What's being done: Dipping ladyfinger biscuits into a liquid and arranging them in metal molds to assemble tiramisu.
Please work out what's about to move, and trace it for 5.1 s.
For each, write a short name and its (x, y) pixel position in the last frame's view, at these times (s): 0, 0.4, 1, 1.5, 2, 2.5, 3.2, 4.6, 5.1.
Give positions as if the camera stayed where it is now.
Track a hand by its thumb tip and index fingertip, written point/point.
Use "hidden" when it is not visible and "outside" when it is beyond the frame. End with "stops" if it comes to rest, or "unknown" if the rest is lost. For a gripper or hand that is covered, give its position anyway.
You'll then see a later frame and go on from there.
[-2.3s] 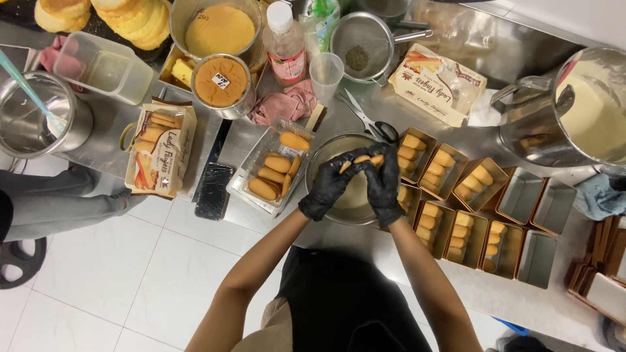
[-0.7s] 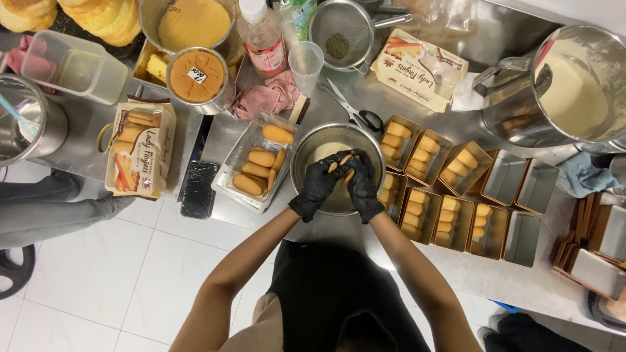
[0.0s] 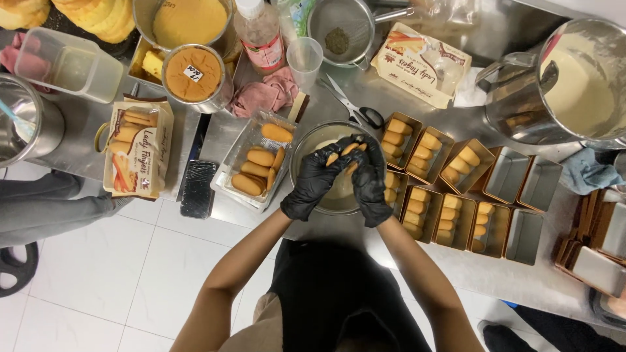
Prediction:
ladyfinger biscuit: hidden hidden hidden (363, 176) (498, 174) (476, 158) (488, 156) (483, 160) (483, 160)
ladyfinger biscuit: hidden hidden hidden (359, 186) (413, 204) (428, 211) (435, 212) (474, 170) (472, 170)
ladyfinger biscuit: hidden hidden hidden (351, 168) (406, 196) (419, 204) (426, 203) (420, 209) (418, 208)
ladyfinger biscuit: hidden hidden hidden (335, 192) (396, 220) (413, 232) (415, 230) (410, 228) (406, 227)
left hand: (345, 161)/(348, 149) (344, 172)/(345, 158) (341, 174)/(342, 155) (349, 179)/(349, 164) (412, 206)/(406, 192) (427, 216)/(422, 201) (431, 215)/(423, 200) (422, 210)/(417, 199) (415, 208)/(410, 199)
right hand: (359, 158)/(357, 148) (350, 159)/(351, 150) (346, 162)/(346, 152) (365, 186)/(368, 166) (510, 179)/(517, 172) (481, 166)/(480, 162) (481, 172)/(482, 173) (482, 173)/(478, 170) (473, 176)/(472, 171)

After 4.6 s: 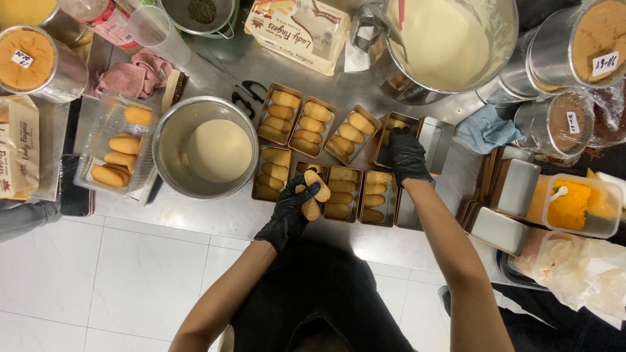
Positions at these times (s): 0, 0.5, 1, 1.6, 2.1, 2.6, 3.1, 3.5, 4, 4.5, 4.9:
ladyfinger biscuit: (317, 186) (320, 185) (331, 177) (389, 153) (386, 148) stops
ladyfinger biscuit: (309, 206) (311, 206) (321, 198) (308, 200) (308, 195) (332, 181) (385, 156) (382, 157) (379, 159) hidden hidden
left hand: (316, 187)/(314, 175) (314, 186)/(312, 176) (326, 183)/(323, 169) (308, 181)/(308, 169) (305, 168)/(310, 167) (312, 167)/(314, 150) (316, 182)/(314, 166) (310, 183)/(307, 164) (265, 168)/(266, 148) (195, 140)/(197, 114) (216, 128)/(220, 128)
right hand: (397, 139)/(394, 136) (389, 143)/(389, 139) (336, 175)/(332, 161) (383, 149)/(388, 138) (388, 151)/(384, 145) (340, 189)/(338, 177) (388, 153)/(391, 145) (393, 152)/(392, 153) (391, 151)/(390, 148) (264, 173)/(253, 157) (184, 136)/(178, 123)

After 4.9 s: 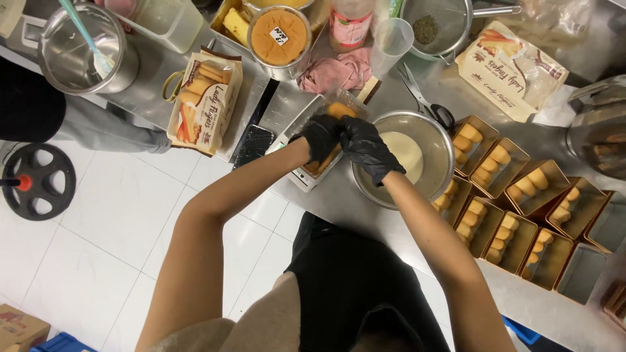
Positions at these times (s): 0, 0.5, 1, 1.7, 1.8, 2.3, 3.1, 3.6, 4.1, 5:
left hand: (342, 131)/(342, 131) (365, 156)/(362, 137) (373, 142)/(373, 127) (328, 136)/(336, 119) (350, 147)/(358, 121) (370, 174)/(373, 160) (376, 156)/(377, 156) (373, 160)/(377, 152) (374, 161)/(385, 152) (387, 180)/(387, 168)
right hand: (342, 137)/(339, 123) (386, 132)/(376, 122) (421, 166)/(421, 149) (379, 175)/(383, 148) (390, 172)/(397, 148) (383, 182)/(384, 170) (387, 180)/(388, 165) (366, 183)/(370, 168) (390, 191)/(384, 181) (415, 192)/(420, 170)

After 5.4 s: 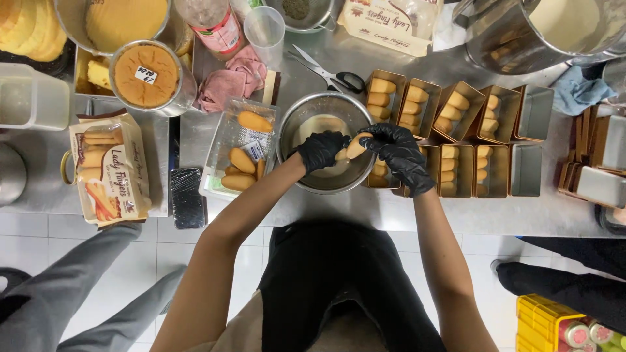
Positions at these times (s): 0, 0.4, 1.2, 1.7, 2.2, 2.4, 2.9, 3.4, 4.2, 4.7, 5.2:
ladyfinger biscuit: hidden hidden hidden hidden hidden (345, 129) (349, 133) (354, 136) (361, 138) (368, 139) (374, 132)
ladyfinger biscuit: hidden hidden hidden hidden hidden hidden hidden hidden (320, 128) (343, 142) (320, 130)
ladyfinger biscuit: hidden hidden hidden hidden hidden hidden hidden hidden (304, 124) (330, 141) (306, 133)
left hand: (337, 162)/(345, 143) (326, 139)/(328, 124) (316, 135)/(321, 118) (318, 152)/(315, 133) (320, 147)/(317, 122) (328, 146)/(324, 120) (324, 145)/(316, 127) (328, 144)/(319, 131) (316, 139)/(310, 121) (339, 150)/(336, 132) (324, 140)/(314, 125)
right hand: (364, 143)/(366, 134) (355, 139)/(353, 131) (337, 146)/(331, 121) (330, 148)/(330, 124) (338, 133)/(335, 115) (344, 133)/(341, 114) (356, 132)/(348, 122) (359, 133)/(350, 124) (360, 135)/(361, 120) (361, 138)/(363, 119) (374, 130)/(380, 117)

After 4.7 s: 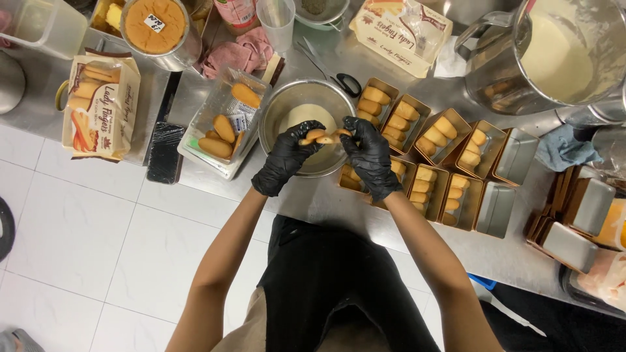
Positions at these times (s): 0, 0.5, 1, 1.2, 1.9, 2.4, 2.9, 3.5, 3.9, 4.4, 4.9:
ladyfinger biscuit: (341, 135) (348, 130) (342, 143) (378, 142) (495, 197) (487, 192) (502, 194) stops
ladyfinger biscuit: (325, 140) (305, 123) (319, 139) (320, 136) (316, 128) (331, 127) (350, 135) (361, 133) (510, 195) (477, 203) (466, 201)
ladyfinger biscuit: (295, 136) (291, 135) (298, 137) (301, 138) (311, 140) (318, 141) (345, 149) (321, 147) (306, 144) stops
ladyfinger biscuit: (313, 136) (291, 123) (309, 134) (307, 131) (287, 131) (302, 126) (321, 130) (304, 131) (293, 131) (300, 129) (295, 132)
left hand: (319, 146)/(320, 128) (307, 134)/(300, 117) (317, 147)/(312, 131) (320, 148)/(316, 135) (308, 136)/(293, 123) (316, 134)/(302, 119) (340, 142)/(333, 127) (309, 134)/(311, 127) (284, 131)/(297, 126) (291, 127)/(304, 123) (285, 130)/(300, 125)
right hand: (341, 138)/(346, 120) (355, 134)/(362, 122) (346, 144)/(349, 135) (390, 143)/(399, 133) (491, 200)/(499, 194) (474, 201)/(470, 196) (427, 181)/(428, 162) (369, 136)/(366, 133) (519, 209)/(517, 192) (478, 209)/(479, 202) (457, 214)/(456, 215)

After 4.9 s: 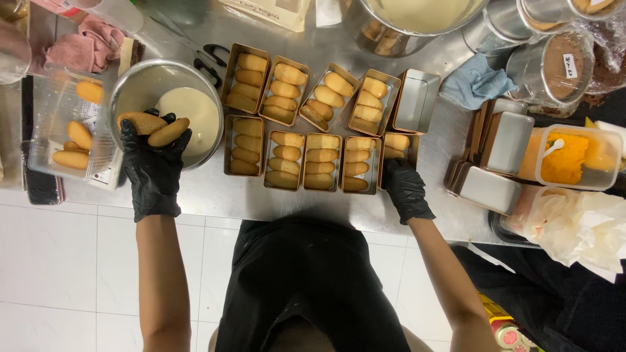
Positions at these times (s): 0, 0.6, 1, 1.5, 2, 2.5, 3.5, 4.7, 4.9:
ladyfinger biscuit: (168, 132) (197, 124) (183, 121) (209, 119) (419, 137) (392, 165) hidden (393, 170) (393, 170)
ladyfinger biscuit: (142, 123) (168, 111) (144, 113) (177, 119) (151, 131) (163, 126) (174, 115) (398, 182) (393, 183)
left hand: (122, 125)/(152, 114) (155, 114)/(181, 103) (135, 119)/(155, 108) (181, 127)/(175, 116) (154, 135)/(150, 127) (162, 131)/(157, 121) (176, 120)/(171, 113) (234, 138)/(235, 123) (221, 140)/(221, 124)
right hand: (389, 170)/(390, 170) (271, 152)/(267, 126) (194, 132)/(191, 115) (212, 130)/(215, 115) (423, 143)/(431, 124) (394, 176)/(396, 169) (360, 158)/(361, 145) (402, 178)/(401, 169) (402, 178)/(398, 174)

